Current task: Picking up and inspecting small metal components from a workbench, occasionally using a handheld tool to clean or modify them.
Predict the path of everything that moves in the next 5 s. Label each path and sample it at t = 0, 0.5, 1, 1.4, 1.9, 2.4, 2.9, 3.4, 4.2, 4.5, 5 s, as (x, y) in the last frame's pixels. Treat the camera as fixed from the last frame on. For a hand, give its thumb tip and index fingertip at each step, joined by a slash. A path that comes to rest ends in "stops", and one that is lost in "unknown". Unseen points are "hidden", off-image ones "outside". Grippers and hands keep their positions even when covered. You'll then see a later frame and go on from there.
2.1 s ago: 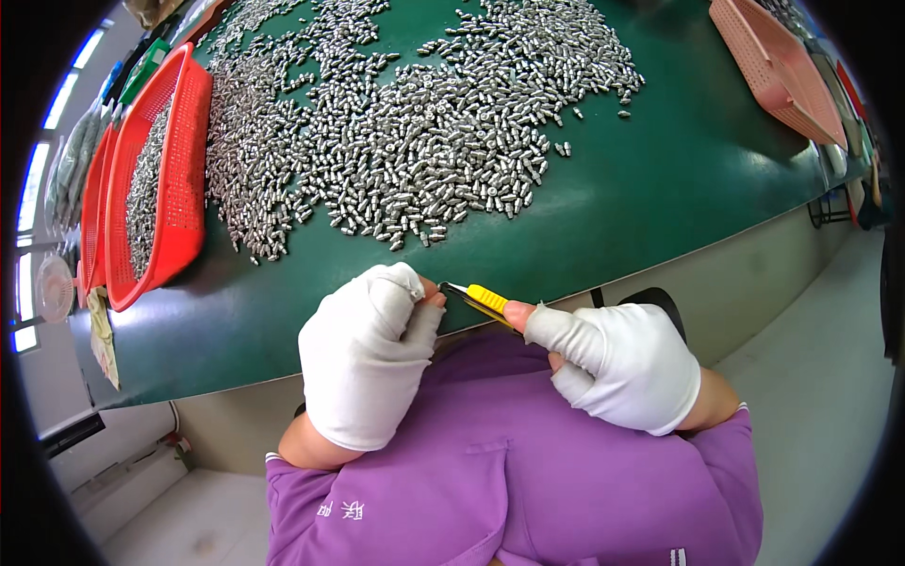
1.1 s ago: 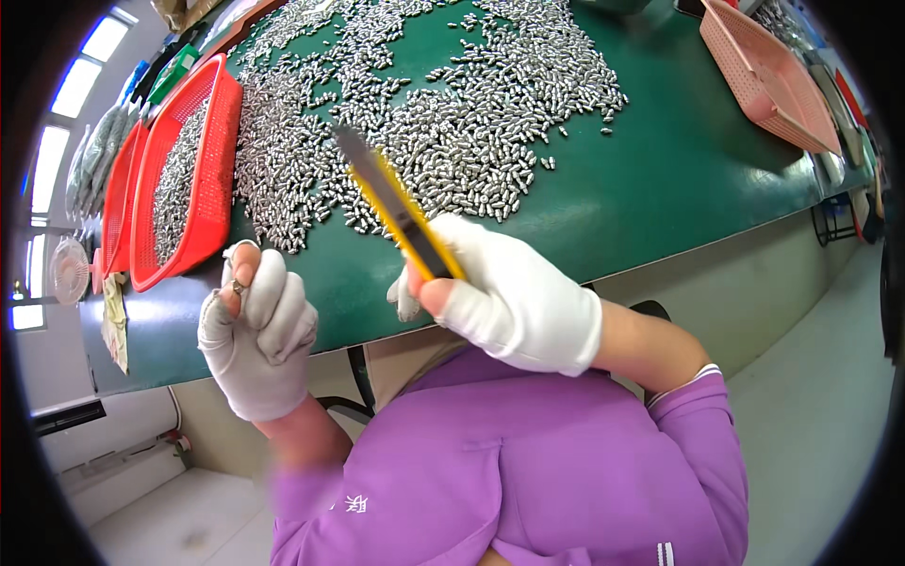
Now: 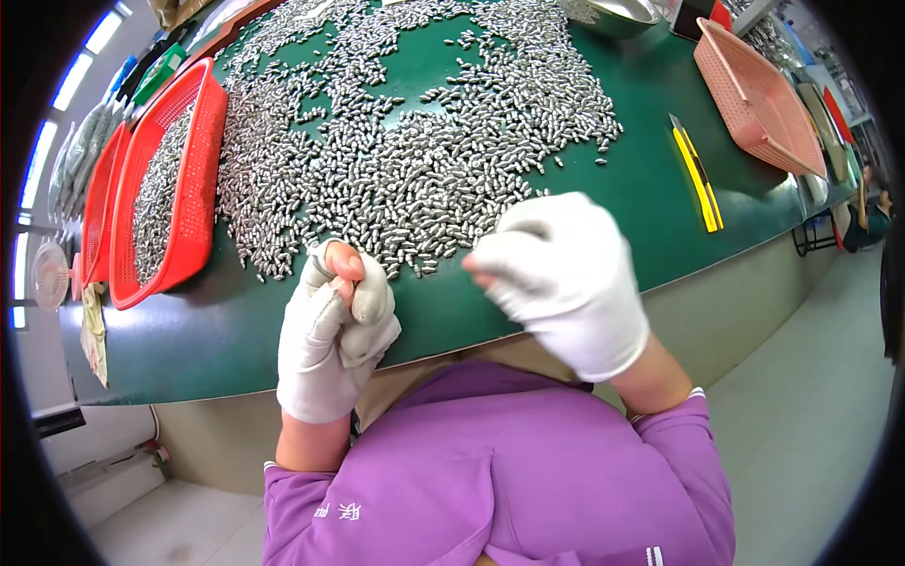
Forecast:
handful of small silver metal components: hidden hidden (410, 302) (402, 297) (356, 293) (411, 312) (382, 294) (373, 291) (401, 303) (391, 298) (398, 302)
left hand: (336, 281)/(348, 272) (373, 285)/(390, 274) (408, 299)/(413, 301) (396, 287)/(410, 293) (351, 298)/(361, 268) (414, 312)/(415, 301) (380, 299)/(386, 285) (389, 304)/(395, 279) (399, 298)/(401, 298) (392, 305)/(388, 289) (421, 311)/(415, 304)
right hand: (487, 278)/(487, 267) (449, 278)/(452, 267) (435, 293)/(438, 279) (438, 301)/(437, 291) (440, 290)/(450, 281) (423, 310)/(423, 295) (467, 258)/(469, 245) (462, 267)/(461, 260) (435, 305)/(442, 293) (487, 249)/(491, 242) (448, 306)/(461, 286)

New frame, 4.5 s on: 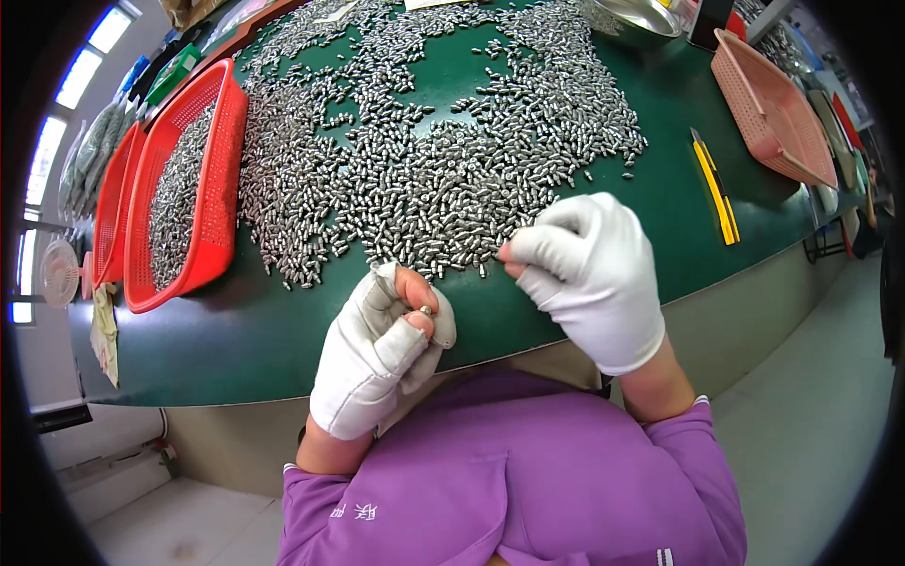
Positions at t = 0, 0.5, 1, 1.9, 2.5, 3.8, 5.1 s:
handful of small silver metal components: (424, 310) (431, 313) (438, 316) (427, 325) (441, 314) (436, 326) (439, 305)
left hand: (426, 317)/(421, 300) (455, 323)/(447, 315) (437, 311)/(444, 316) (459, 326)/(454, 312) (441, 308)/(445, 307) (461, 325)/(451, 318) (437, 299)/(441, 305)
right hand: (517, 261)/(523, 255) (480, 318)/(496, 299) (505, 265)/(503, 252) (466, 328)/(477, 310) (471, 315)/(471, 302) (482, 309)/(495, 297) (670, 185)/(674, 189)

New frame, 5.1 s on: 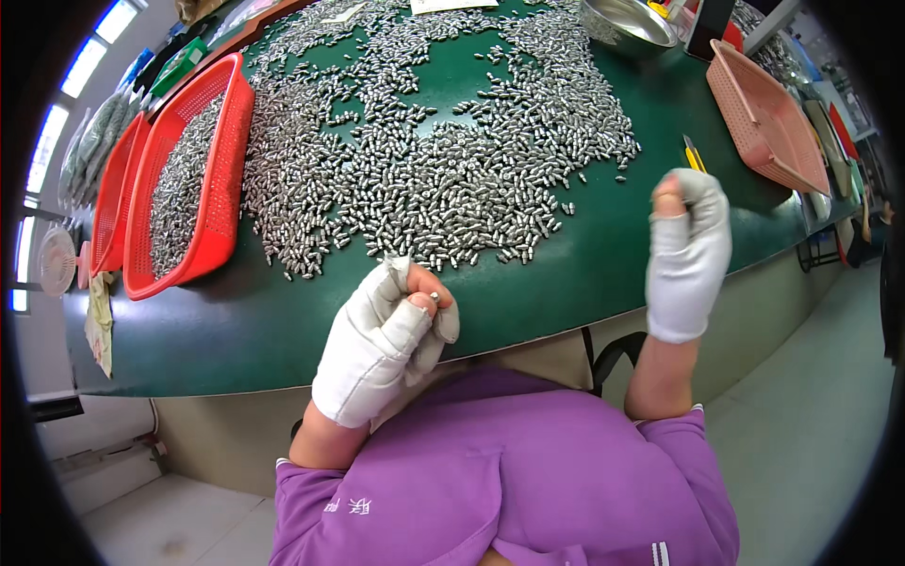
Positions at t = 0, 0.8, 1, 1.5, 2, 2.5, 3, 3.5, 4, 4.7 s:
handful of small silver metal components: (433, 297) (411, 296) (413, 299) (441, 310) (433, 302) (410, 296) (404, 294) (398, 291) (392, 289) (372, 297)
left hand: (432, 290)/(435, 297) (427, 296)/(426, 278) (445, 303)/(433, 290) (441, 304)/(441, 301) (434, 297)/(439, 300) (430, 297)/(428, 283) (443, 310)/(447, 306) (426, 296)/(433, 302) (385, 277)/(396, 264) (355, 267)/(368, 261)
right hand: (656, 185)/(659, 189) (514, 268)/(523, 263) (498, 267)/(509, 258) (464, 310)/(468, 291) (506, 267)/(512, 257) (513, 264)/(521, 262) (449, 339)/(465, 317) (460, 320)/(465, 316) (472, 282)/(477, 276) (446, 288)/(454, 283)

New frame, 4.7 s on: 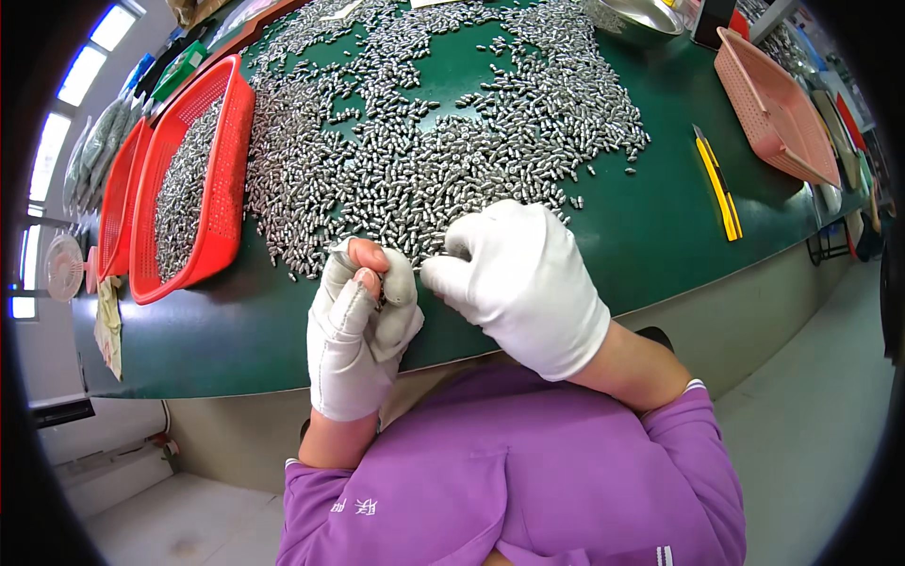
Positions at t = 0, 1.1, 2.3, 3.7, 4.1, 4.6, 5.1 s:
handful of small silver metal components: (379, 297) (429, 293) (446, 304) hidden hidden hidden hidden
small silver metal component: hidden hidden hidden (504, 266) (518, 270) (483, 308) (459, 308)
left hand: (361, 267)/(375, 260) (428, 287)/(432, 290) (446, 297)/(447, 294) (179, 191)/(175, 180) (386, 265)/(385, 251) (479, 312)/(474, 304) (444, 315)/(442, 309)
right hand: (456, 286)/(464, 281) (460, 307)/(463, 292) (458, 318)/(465, 303) (514, 266)/(528, 260) (525, 268)/(547, 270) (493, 312)/(513, 311) (682, 187)/(705, 153)

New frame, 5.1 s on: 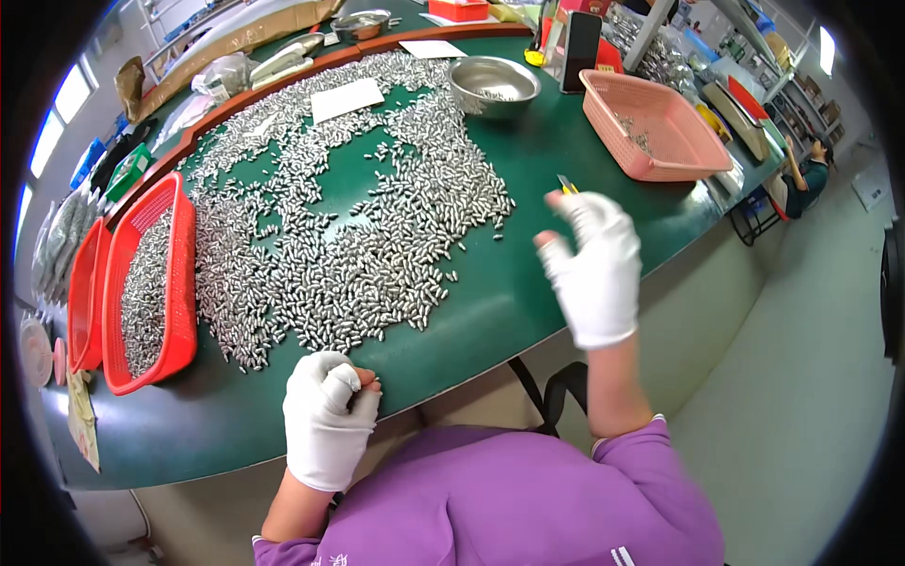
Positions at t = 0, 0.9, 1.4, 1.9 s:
yellow utility knife: (577, 202) (443, 390) (428, 393) (425, 394)
right hand: (548, 236)/(560, 200) (483, 412)/(443, 372) (471, 419)/(435, 381) (470, 425)/(433, 380)

